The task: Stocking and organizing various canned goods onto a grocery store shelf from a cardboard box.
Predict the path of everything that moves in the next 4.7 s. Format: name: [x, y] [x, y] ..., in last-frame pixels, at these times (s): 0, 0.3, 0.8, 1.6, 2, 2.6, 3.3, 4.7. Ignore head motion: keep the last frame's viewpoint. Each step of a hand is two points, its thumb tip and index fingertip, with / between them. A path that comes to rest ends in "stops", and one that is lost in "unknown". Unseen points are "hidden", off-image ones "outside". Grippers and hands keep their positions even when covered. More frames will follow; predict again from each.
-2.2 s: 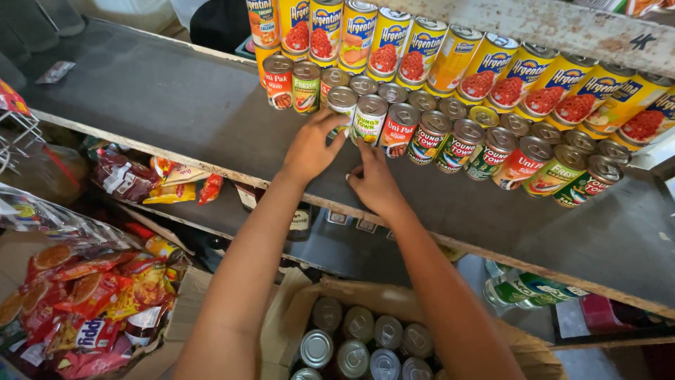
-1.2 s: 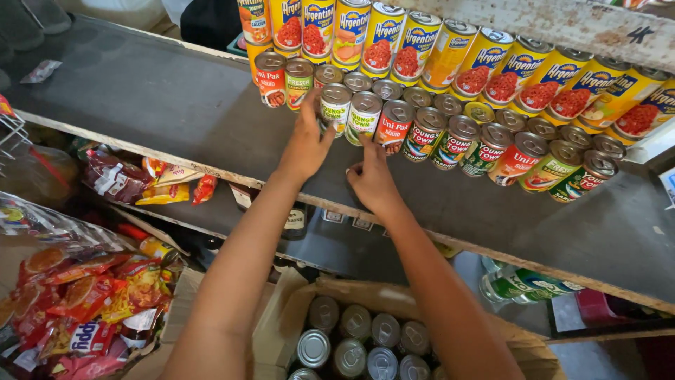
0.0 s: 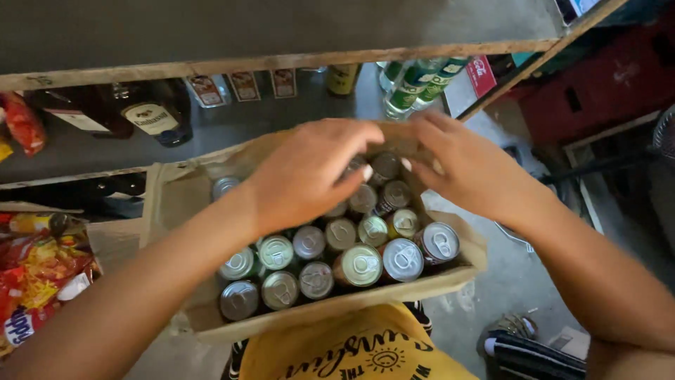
red Young's Town can: [438, 244] [438, 247] [436, 228] outside outside outside outside outside
left hand: [366, 173]/[375, 137] [385, 267]/[385, 236] [401, 247]/[404, 185] outside [75, 5]/outside outside outside [330, 278]/[327, 247]
right hand: [410, 169]/[402, 134] [434, 257]/[416, 224] [449, 240]/[423, 200] outside [113, 14]/outside [115, 24]/outside [101, 21]/outside [384, 278]/[339, 245]

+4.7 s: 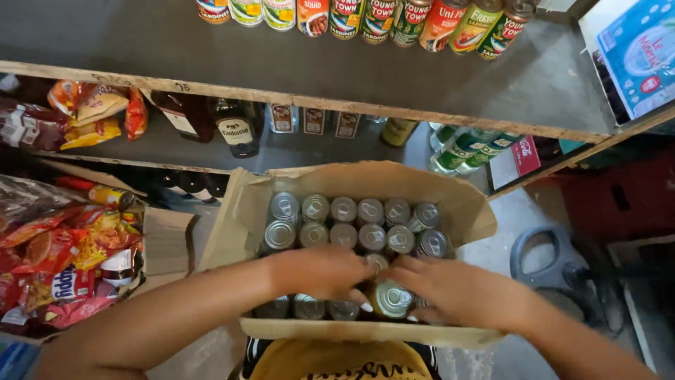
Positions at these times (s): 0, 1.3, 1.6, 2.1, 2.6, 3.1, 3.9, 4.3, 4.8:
red and yellow 555 can: [391, 299] [198, 42] [176, 26] outside outside outside outside stops
left hand: [364, 308]/[364, 279] [200, 67]/[174, 26] [205, 66]/[152, 11] [177, 23]/outside [179, 16]/outside [176, 6]/outside [378, 141]/[378, 115] [403, 307]/[406, 276] [408, 317]/[412, 297]
right hand: [418, 320]/[380, 279] [249, 84]/[218, 42] [232, 78]/[193, 40] [216, 67]/[168, 10] [217, 61]/[176, 2] [210, 59]/outside [409, 150]/[394, 100] [457, 324]/[435, 282] [436, 315]/[416, 286]

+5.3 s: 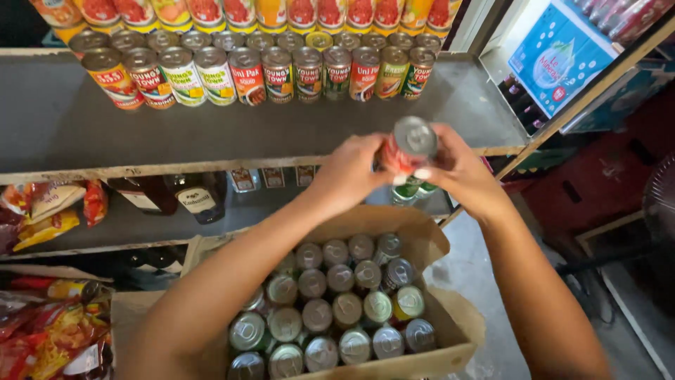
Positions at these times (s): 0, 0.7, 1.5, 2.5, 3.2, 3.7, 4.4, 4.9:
red Uni Pak squid can: [407, 148] [407, 109] [408, 93] [411, 85] stops
black Family's sardine can: hidden hidden hidden hidden [342, 277] [370, 194] [363, 120] [365, 111]
left hand: [401, 179]/[392, 150] [404, 135]/[384, 107] [402, 122]/[394, 94] [383, 134]/[382, 108] [339, 298]/[344, 271] [366, 236]/[361, 190] [367, 147]/[342, 124] [356, 130]/[350, 117]
right hand: [416, 172]/[416, 132] [401, 128]/[414, 88] [408, 110]/[424, 101] [436, 105]/[443, 94] [367, 288]/[356, 251] [375, 204]/[378, 167] [369, 124]/[371, 93] [373, 127]/[385, 120]

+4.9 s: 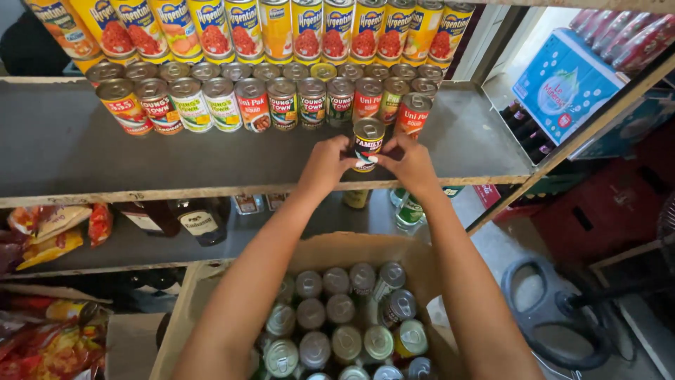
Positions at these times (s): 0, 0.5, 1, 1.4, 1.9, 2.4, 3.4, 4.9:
black Family's sardine can: [367, 146] [380, 129] [382, 122] [384, 120] [385, 114] [382, 124] stops
red Young's Town can: hidden hidden hidden hidden hidden hidden [344, 262] [349, 139]
left hand: [358, 162]/[352, 149] [371, 153]/[355, 142] [373, 153]/[369, 141] [375, 154]/[372, 137] [376, 154]/[373, 131] [345, 270]/[341, 262] [342, 296]/[349, 244] [338, 156]/[332, 153]
right hand: [375, 159]/[387, 153] [385, 155]/[393, 157] [384, 155]/[391, 142] [384, 156]/[391, 140] [389, 152]/[394, 133] [367, 237]/[362, 228] [348, 271]/[353, 232] [359, 160]/[362, 155]

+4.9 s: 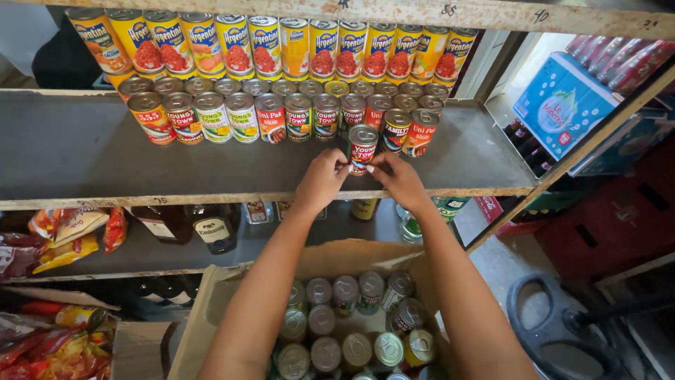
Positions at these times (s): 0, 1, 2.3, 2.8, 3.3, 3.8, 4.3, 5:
red Young's Town can: [361, 150] [366, 134] [358, 142] stops
green Young's Town can: [369, 291] [369, 291] [368, 295] [371, 265] [336, 150] [327, 158] stops
left hand: [349, 166]/[344, 163] [360, 179]/[357, 149] [361, 304]/[357, 295] [363, 282]/[365, 252] [343, 172]/[326, 144] [332, 182]/[307, 146] [331, 182]/[301, 143] [332, 180]/[310, 142]
right hand: [369, 170]/[372, 165] [369, 174]/[372, 153] [374, 303]/[376, 279] [373, 277]/[379, 239] [362, 138]/[363, 126] [353, 161]/[351, 161] [360, 181]/[350, 144] [341, 180]/[341, 159]

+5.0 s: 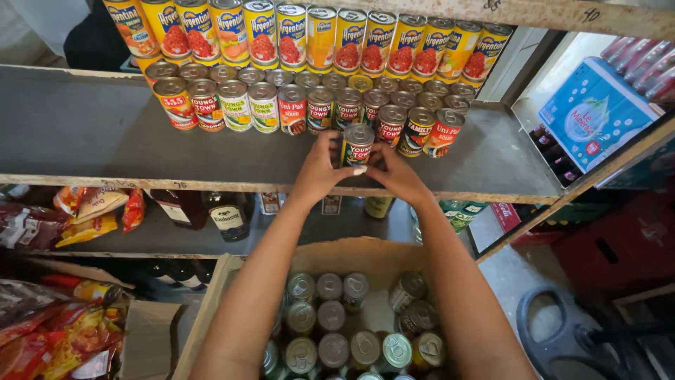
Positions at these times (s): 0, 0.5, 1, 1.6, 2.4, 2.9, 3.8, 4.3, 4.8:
green Young's Town can: [356, 147] [358, 143] [359, 138] [360, 128] [360, 135] stops
white Young's Town can: [407, 290] [407, 290] [407, 290] [407, 290] [407, 290] [415, 293] [397, 242] [324, 157] [328, 151]
left hand: [358, 170]/[337, 131] [352, 165]/[340, 147] [347, 159]/[342, 145] [352, 163]/[346, 135] [386, 231]/[389, 218] [405, 304]/[401, 295] [396, 285]/[403, 232] [328, 174]/[315, 136] [325, 175]/[306, 130]
right hand: [365, 171]/[366, 150] [364, 165]/[370, 160] [362, 165]/[366, 160] [363, 166]/[369, 144] [422, 209]/[419, 198] [418, 303]/[415, 288] [395, 255]/[400, 217] [346, 155]/[347, 148] [353, 170]/[347, 158]

